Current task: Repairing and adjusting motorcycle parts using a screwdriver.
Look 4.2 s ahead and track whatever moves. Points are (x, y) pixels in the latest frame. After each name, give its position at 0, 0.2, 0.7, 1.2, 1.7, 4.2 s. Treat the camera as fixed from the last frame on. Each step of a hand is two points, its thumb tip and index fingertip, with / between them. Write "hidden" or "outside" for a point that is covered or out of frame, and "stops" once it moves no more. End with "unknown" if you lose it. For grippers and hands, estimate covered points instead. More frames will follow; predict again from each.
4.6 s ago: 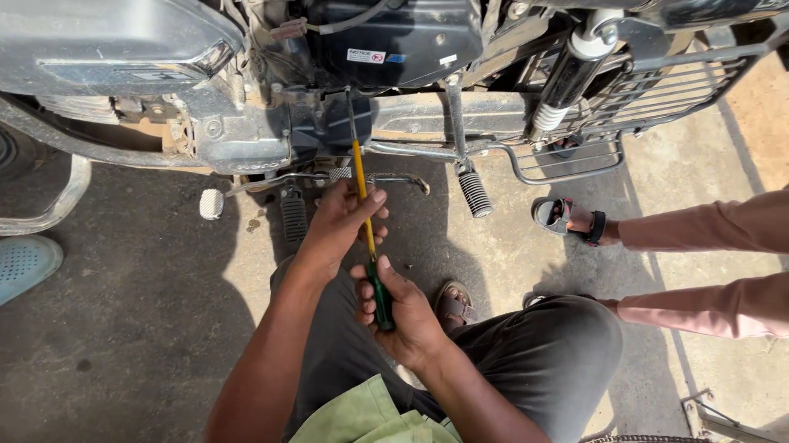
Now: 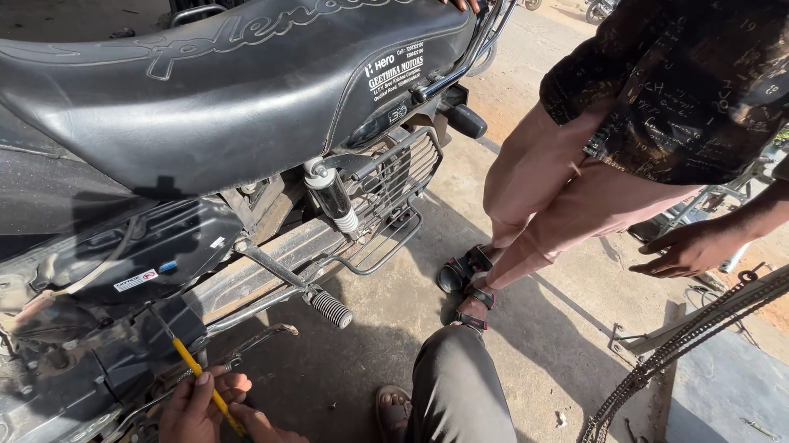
long yellow screwdriver with dark green handle: (207, 383) (213, 407) (240, 391) (224, 396) (254, 387) outside
left hand: (204, 377)/(221, 372) (205, 383)/(222, 378) (222, 375)/(235, 364) outside outside unknown

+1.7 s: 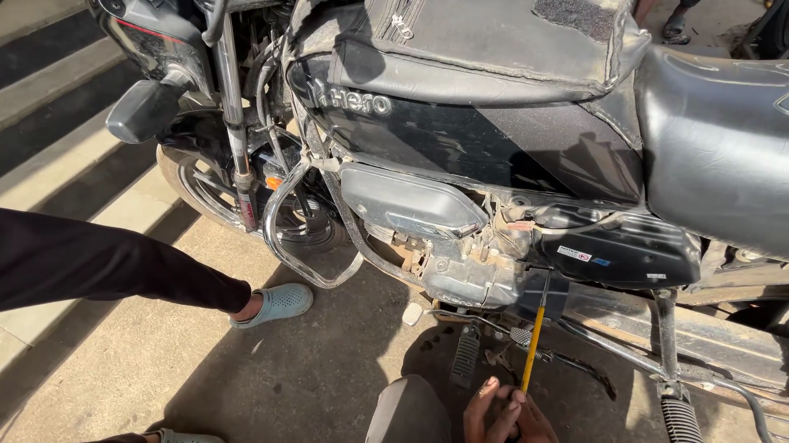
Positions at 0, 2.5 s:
long yellow screwdriver with dark green handle: (530, 359) outside
right hand: (521, 397)/(500, 396) outside

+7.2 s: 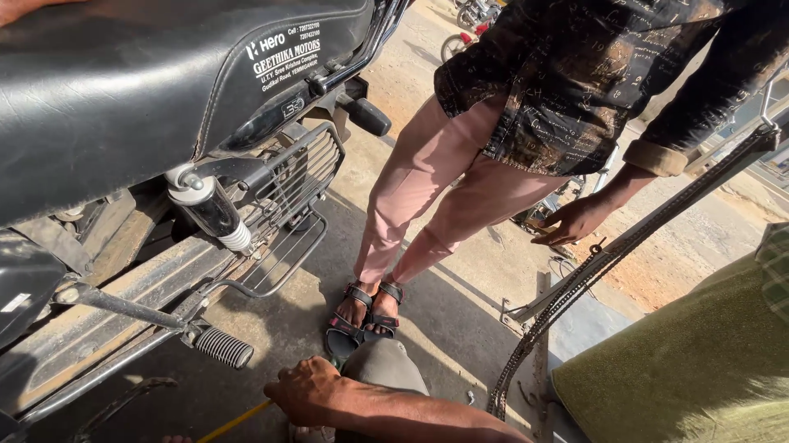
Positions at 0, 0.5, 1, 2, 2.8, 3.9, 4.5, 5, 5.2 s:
long yellow screwdriver with dark green handle: (240, 418) (266, 405) (286, 389) (244, 425) (247, 432) outside outside outside outside
small metal screw: hidden hidden hidden outside outside (21, 436) hidden hidden hidden
right hand: (283, 413)/(279, 403) (298, 409)/(295, 394) (333, 393)/(322, 381) (296, 416)/(277, 402) (282, 420)/(285, 412) outside outside outside outside

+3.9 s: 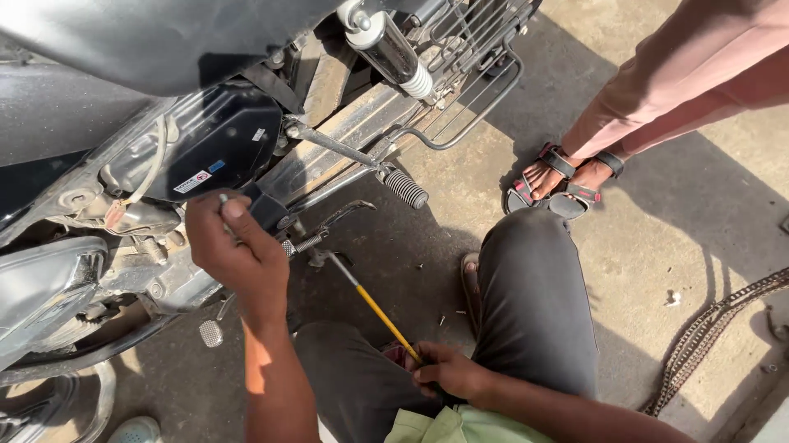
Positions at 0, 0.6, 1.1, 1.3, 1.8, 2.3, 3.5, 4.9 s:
long yellow screwdriver with dark green handle: (387, 322) (399, 320) (425, 354) (426, 357) (430, 320) (472, 223) (459, 254) hidden
short yellow screwdriver with bright green handle: hidden hidden (283, 181) (283, 181) (283, 181) (283, 181) (413, 362) hidden
left hand: (242, 205)/(250, 208) (366, 165)/(357, 154) (354, 115)/(353, 98) (342, 82)/(335, 75) (330, 234)/(335, 230) (291, 362)/(308, 361) (436, 356)/(407, 365) (430, 349)/(414, 327)
right hand: (416, 377)/(410, 370) (413, 382)/(409, 376) (436, 394)/(430, 388) (436, 402)/(431, 395) (460, 397)/(450, 362) (501, 320)/(487, 286) (473, 260)/(467, 252) (442, 359)/(432, 350)

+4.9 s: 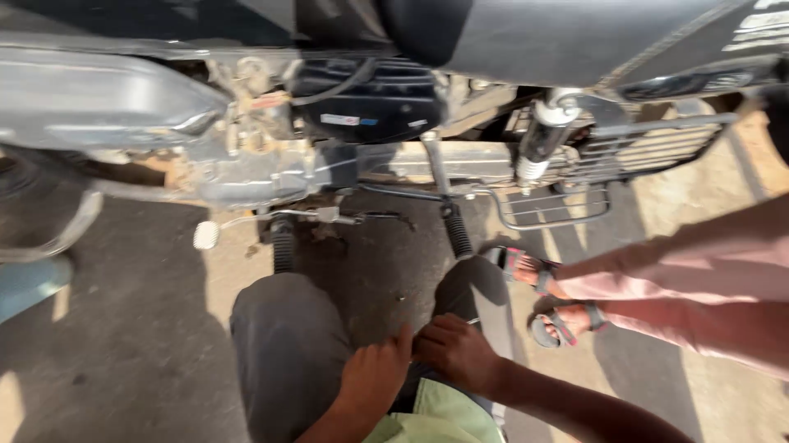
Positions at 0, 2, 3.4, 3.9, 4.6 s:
short yellow screwdriver with bright green handle: hidden (410, 297) (474, 273) (483, 178) (461, 167)
small metal screw: hidden hidden (443, 269) (462, 154) (454, 144)
right hand: (420, 360)/(416, 347) (406, 301)/(410, 303) (437, 275)/(440, 267) (460, 160)/(464, 158) (449, 145)/(453, 138)

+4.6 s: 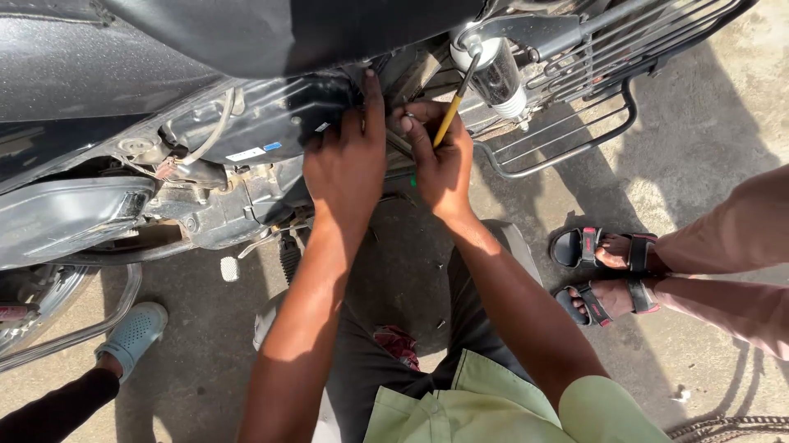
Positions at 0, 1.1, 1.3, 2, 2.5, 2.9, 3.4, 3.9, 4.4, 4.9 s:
short yellow screwdriver with bright green handle: (449, 118) (451, 139) (455, 134) (393, 106) (393, 122) (390, 115) (378, 109) (354, 102) (364, 85) (380, 241)
small metal screw: (409, 116) (411, 135) (412, 134) (347, 100) (342, 102) (338, 101) (334, 98) hidden hidden hidden
left hand: (378, 114)/(367, 77) (315, 85)/(317, 80) (360, 105)/(363, 84) (225, 106)/(221, 112) (226, 105)/(215, 101) (278, 126)/(271, 126) (273, 114)/(263, 110) (295, 140)/(297, 135) (330, 173)/(308, 146) (364, 196)/(376, 205)
right hand: (404, 119)/(407, 110) (410, 138)/(415, 131) (414, 139)/(418, 133) (346, 110)/(348, 98) (343, 110)/(347, 101) (339, 104)/(349, 104) (335, 106)/(343, 104) (345, 98)/(356, 96) (342, 72)/(348, 89) (362, 250)/(362, 243)

